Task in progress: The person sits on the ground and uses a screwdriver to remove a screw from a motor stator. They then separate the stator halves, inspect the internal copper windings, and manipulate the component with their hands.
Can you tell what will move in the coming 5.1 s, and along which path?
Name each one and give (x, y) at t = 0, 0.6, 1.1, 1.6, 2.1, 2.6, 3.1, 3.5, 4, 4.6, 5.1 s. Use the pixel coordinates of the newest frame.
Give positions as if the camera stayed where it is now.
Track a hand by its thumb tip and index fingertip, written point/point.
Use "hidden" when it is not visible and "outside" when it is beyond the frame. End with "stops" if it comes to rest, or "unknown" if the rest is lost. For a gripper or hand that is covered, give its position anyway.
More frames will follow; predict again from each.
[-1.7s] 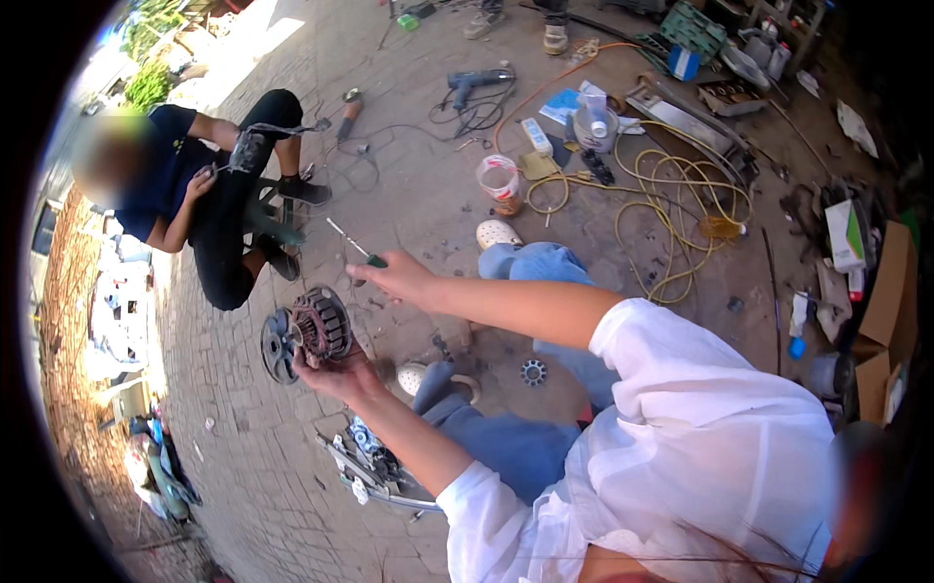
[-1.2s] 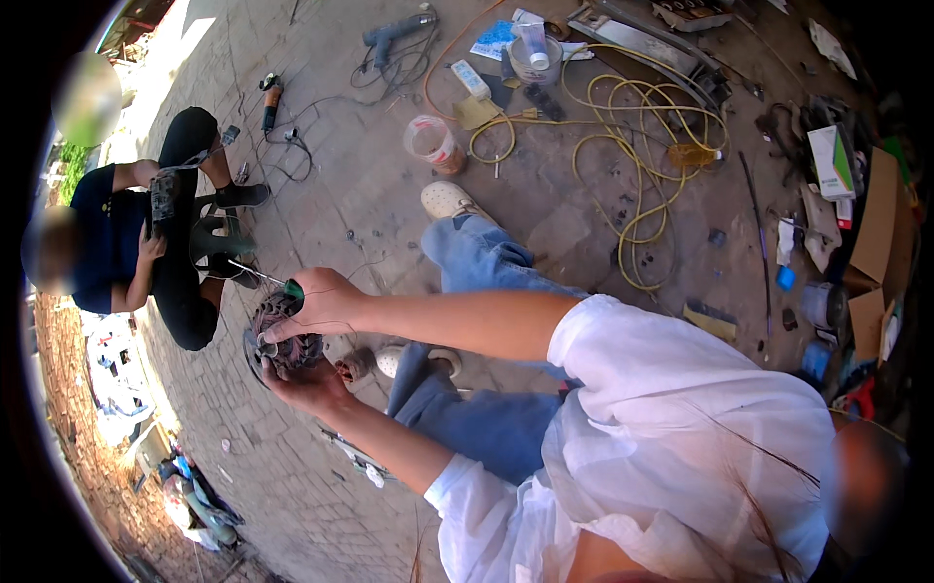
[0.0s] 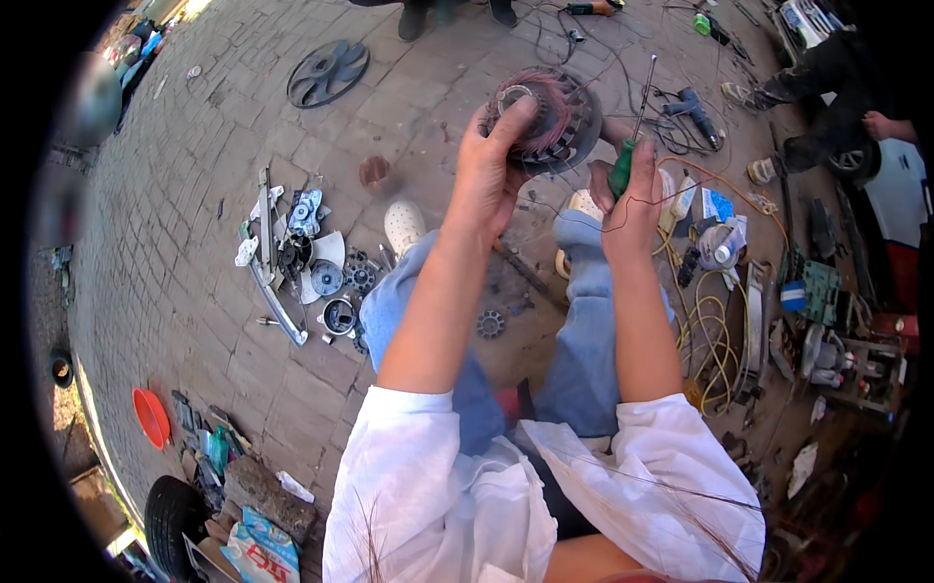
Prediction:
copper-wound motor stator: (543, 120) (487, 116) (487, 121) (494, 128) (485, 121) stops
green-handled screwdriver: (632, 140) (591, 190) (581, 189) (582, 185) (579, 184) (581, 184) (583, 184) (583, 184) (622, 186) (579, 181) (580, 181)
left hand: (532, 102)/(534, 94) (482, 98)/(477, 95) (494, 105)/(474, 104) (502, 104)/(471, 109) (497, 102)/(467, 99) (499, 104)/(466, 89) (504, 107)/(473, 87) (493, 100)/(477, 90) (487, 98)/(477, 89) (492, 103)/(472, 91) (498, 104)/(467, 89)
right hand: (638, 141)/(604, 134) (582, 194)/(572, 180) (574, 197)/(569, 178) (571, 191)/(573, 181) (570, 190)/(563, 181) (575, 190)/(561, 186) (583, 189)/(567, 187) (582, 191)/(568, 189) (624, 186)/(602, 175) (574, 187)/(562, 185) (575, 188)/(564, 187)

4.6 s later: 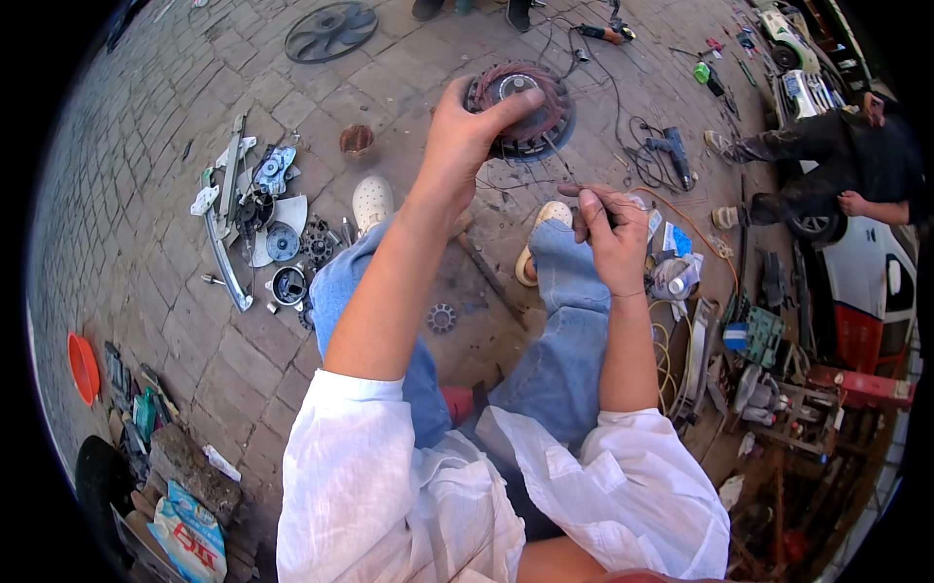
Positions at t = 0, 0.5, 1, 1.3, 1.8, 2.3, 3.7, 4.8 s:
copper-wound motor stator: (520, 108) (518, 108) (468, 127) (430, 170) (432, 197) (431, 197) (441, 193) (440, 192)
green-handled screwdriver: (585, 191) (585, 191) (521, 192) (459, 218) (448, 229) (437, 232) (447, 231) (454, 226)
left hand: (532, 96)/(503, 80) (537, 98)/(498, 76) (486, 117)/(463, 109) (443, 162)/(424, 161) (448, 190)/(430, 192) (426, 191)/(420, 169) (436, 194)/(440, 178) (434, 192)/(441, 176)
right hand: (580, 195)/(566, 191) (580, 196)/(567, 193) (526, 195)/(512, 203) (463, 219)/(452, 225) (451, 229)/(440, 234) (438, 232)/(428, 239) (445, 232)/(450, 234) (454, 225)/(453, 230)

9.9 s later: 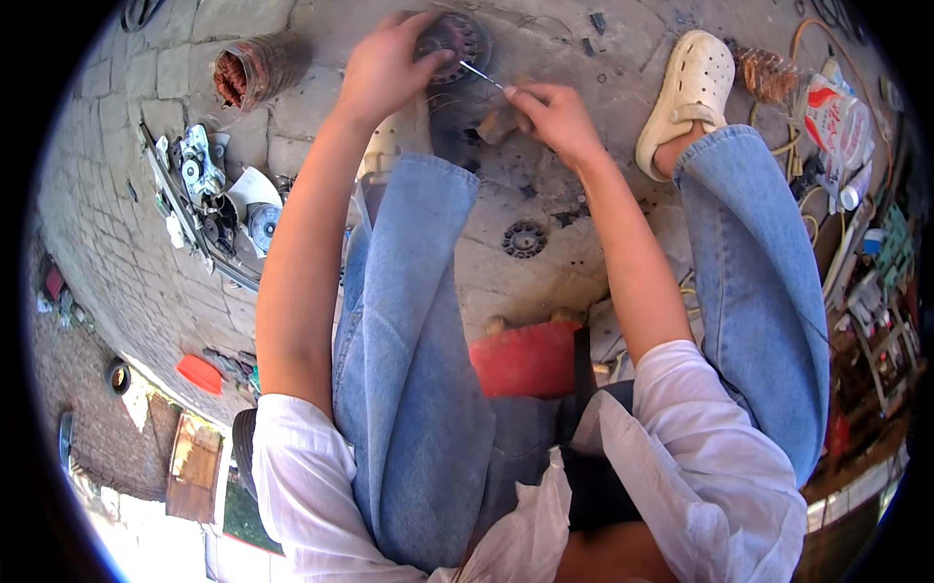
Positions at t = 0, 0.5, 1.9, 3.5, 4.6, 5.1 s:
green-handled screwdriver: (504, 89) (490, 97) (495, 96) hidden (563, 119) (563, 119)
left hand: (440, 54)/(441, 11) (439, 54)/(438, 12) (436, 58)/(442, 9) (464, 51)/(460, 11) (446, 39)/(439, 14) (453, 34)/(443, 18)
right hand: (508, 92)/(505, 109) (488, 103)/(491, 112) (493, 101)/(495, 93) (516, 91)/(528, 87) (471, 61)/(481, 55) (477, 51)/(491, 48)

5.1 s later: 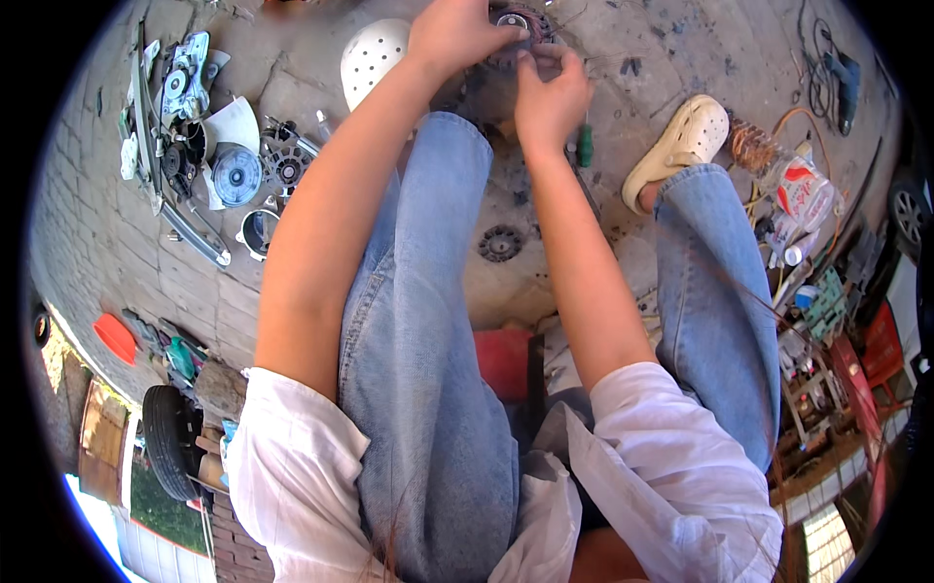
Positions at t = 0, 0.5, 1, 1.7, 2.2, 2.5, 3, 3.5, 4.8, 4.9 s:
copper-wound motor stator: (521, 35) (526, 38) (520, 36) (491, 46) (471, 57) (465, 67) (467, 65) (453, 67) (436, 24) (432, 20)
left hand: (520, 30)/(510, 12) (525, 29)/(503, 3) (528, 26)/(504, 17) (496, 52)/(470, 7) (438, 33)/(458, 34) (453, 32)/(475, 41) (448, 31)/(471, 40) (430, 28)/(455, 19) outside outside
right hand: (526, 53)/(539, 55) (535, 79)/(546, 78) (553, 66)/(562, 70) (598, 32)/(608, 37) (567, 21)/(582, 22) (531, 24)/(537, 22) (530, 30)/(531, 31) (465, 104)/(474, 101) (416, 142)/(430, 130) (417, 140)/(431, 128)

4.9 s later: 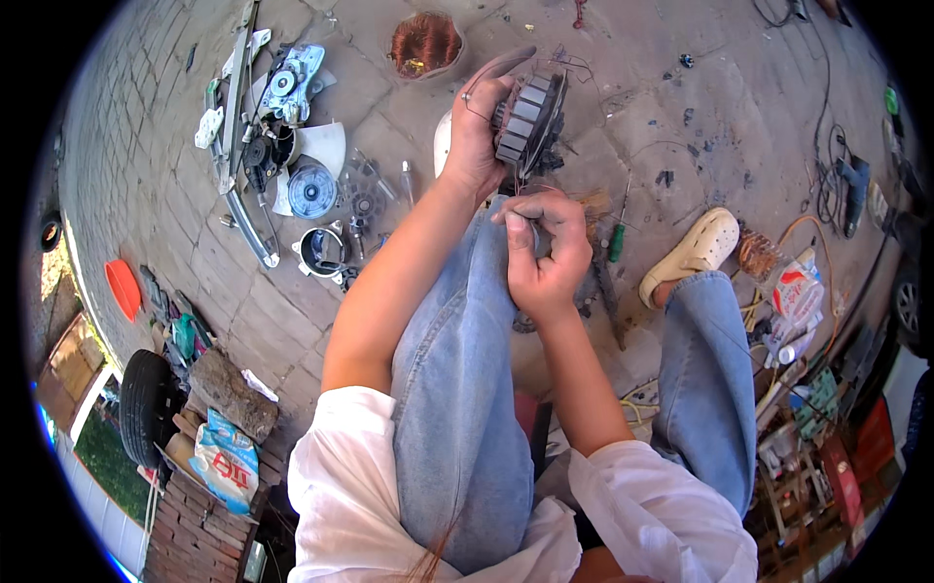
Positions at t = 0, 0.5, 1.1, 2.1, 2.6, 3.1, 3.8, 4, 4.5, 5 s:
copper-wound motor stator: (530, 121) (523, 114) (530, 116) (525, 117) (514, 120) (533, 138) (538, 148) (542, 148) (532, 124) (528, 127)
left hand: (506, 81)/(532, 55) (490, 78)/(490, 60) (517, 93)/(477, 51) (518, 99)/(471, 51) (477, 89)/(502, 95) (509, 100)/(531, 110) (512, 117)/(547, 127) (517, 117)/(549, 127) (495, 96)/(530, 98) (493, 98)/(525, 76)
right hand: (506, 215)/(519, 209) (519, 203)/(531, 196) (531, 154)/(584, 128) (559, 154)/(583, 140) (546, 179)/(559, 170) (558, 158)/(573, 149) (568, 123)/(579, 121) (567, 126)/(575, 127) (554, 185)/(562, 180) (533, 187)/(541, 195)

